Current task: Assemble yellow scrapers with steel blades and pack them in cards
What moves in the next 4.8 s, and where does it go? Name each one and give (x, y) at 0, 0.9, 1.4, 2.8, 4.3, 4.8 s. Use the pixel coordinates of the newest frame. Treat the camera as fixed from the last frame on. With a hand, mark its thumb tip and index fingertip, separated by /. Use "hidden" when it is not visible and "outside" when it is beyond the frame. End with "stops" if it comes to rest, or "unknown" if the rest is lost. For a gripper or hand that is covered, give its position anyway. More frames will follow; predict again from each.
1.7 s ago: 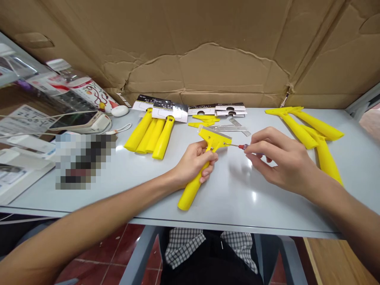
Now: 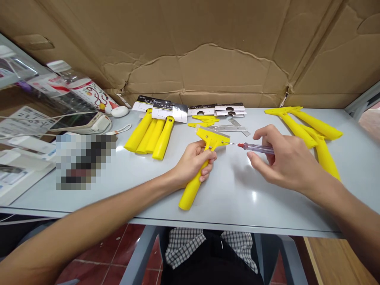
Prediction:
right hand: (251, 151)/(254, 143) (251, 146)/(256, 152) (256, 148)/(246, 150) (251, 152)/(250, 147) (249, 147)/(254, 146) (252, 152)/(247, 151)

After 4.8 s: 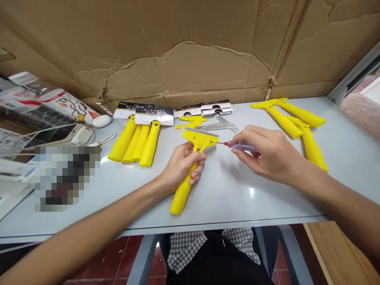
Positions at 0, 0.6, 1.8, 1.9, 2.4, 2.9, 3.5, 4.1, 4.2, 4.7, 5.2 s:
right hand: (238, 148)/(233, 148) (236, 144)/(242, 144) (237, 147)/(238, 146) (236, 149)/(234, 145) (235, 148)/(229, 142) (239, 144)/(232, 144) (238, 147)/(228, 146) (238, 148)/(227, 148) (238, 148)/(228, 149) (238, 151)/(228, 153) (239, 146)/(227, 145)

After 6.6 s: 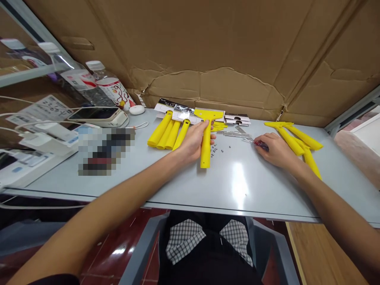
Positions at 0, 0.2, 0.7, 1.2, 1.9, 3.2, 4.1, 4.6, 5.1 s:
yellow scraper with steel blade: (207, 138) (207, 139) (210, 143) (223, 167) (224, 169) (221, 165) (210, 145) stops
clear purple screwdriver with red collar: (258, 143) (251, 142) (274, 145) stops
left hand: (209, 121)/(213, 123) (209, 122)/(213, 125) (219, 128)/(218, 133) (239, 152)/(236, 153) (242, 154)/(239, 155) (236, 149)/(233, 151) (219, 128)/(220, 135) (219, 127)/(218, 133) (222, 131)/(218, 130)
right hand: (258, 147)/(254, 143) (251, 148)/(246, 144) (239, 152)/(232, 155) (249, 145)/(251, 146) (247, 150)/(246, 155) (250, 151)/(243, 152) (236, 155)/(222, 150) (234, 156)/(223, 156) (243, 153)/(236, 156)

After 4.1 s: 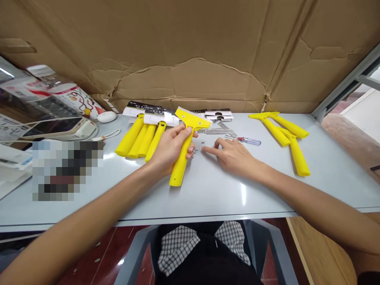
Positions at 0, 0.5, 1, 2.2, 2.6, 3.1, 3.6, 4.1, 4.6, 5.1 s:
yellow scraper with steel blade: (184, 148) (183, 146) (185, 146) (193, 159) (196, 153) (196, 164) (197, 171) (199, 177) (199, 178) (201, 173)
left hand: (193, 127)/(194, 135) (192, 126)/(193, 133) (197, 131)/(194, 130) (206, 156)/(211, 142) (206, 153)/(214, 146) (213, 146)/(209, 140) (216, 151)/(215, 148) (220, 157)/(217, 153) (221, 157)/(217, 154) (218, 154)/(216, 152)
right hand: (219, 154)/(204, 150) (217, 156)/(206, 156) (227, 151)/(220, 155) (225, 155)/(216, 152) (224, 153)/(219, 152) (227, 148)/(222, 148) (227, 144)/(226, 140) (222, 149)/(221, 147) (222, 150)/(220, 150) (227, 138)/(226, 139)

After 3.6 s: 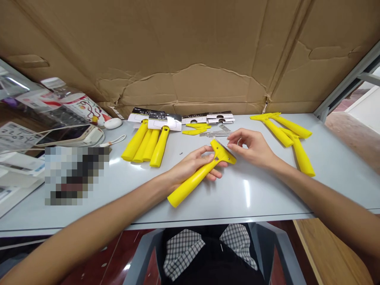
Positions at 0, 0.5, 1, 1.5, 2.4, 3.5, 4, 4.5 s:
clear purple screwdriver with red collar: (250, 142) (250, 142) (250, 142) (249, 141) (248, 140) (241, 142) (239, 138) (239, 137)
left hand: (218, 153)/(217, 150) (223, 159)/(220, 155) (223, 159)/(219, 156) (220, 156)/(218, 154) (214, 152)/(214, 150) stops
right hand: (229, 146)/(228, 142) (224, 151)/(223, 149) (224, 152)/(222, 152) (229, 140)/(228, 141) (252, 145)/(246, 143) (242, 145)/(234, 145) (242, 142)/(232, 141) (242, 139)/(237, 138)

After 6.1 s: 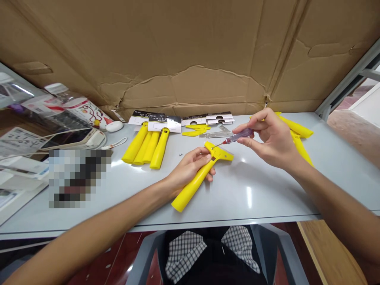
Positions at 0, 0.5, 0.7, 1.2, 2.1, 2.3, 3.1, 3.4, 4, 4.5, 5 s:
clear purple screwdriver with red collar: (235, 138) (234, 139) (233, 138) (232, 137) (227, 137) (227, 138) (231, 143) (232, 142) (236, 148) (233, 138) (237, 142)
right hand: (236, 140)/(251, 129) (235, 145)/(246, 135) (237, 140)/(238, 135) (238, 138)/(235, 129) (242, 136)/(239, 127) (242, 137)/(238, 132) (235, 143)/(244, 139) (232, 145)/(242, 142) (231, 149)/(238, 149) (235, 143)/(236, 128) (238, 140)/(242, 141)

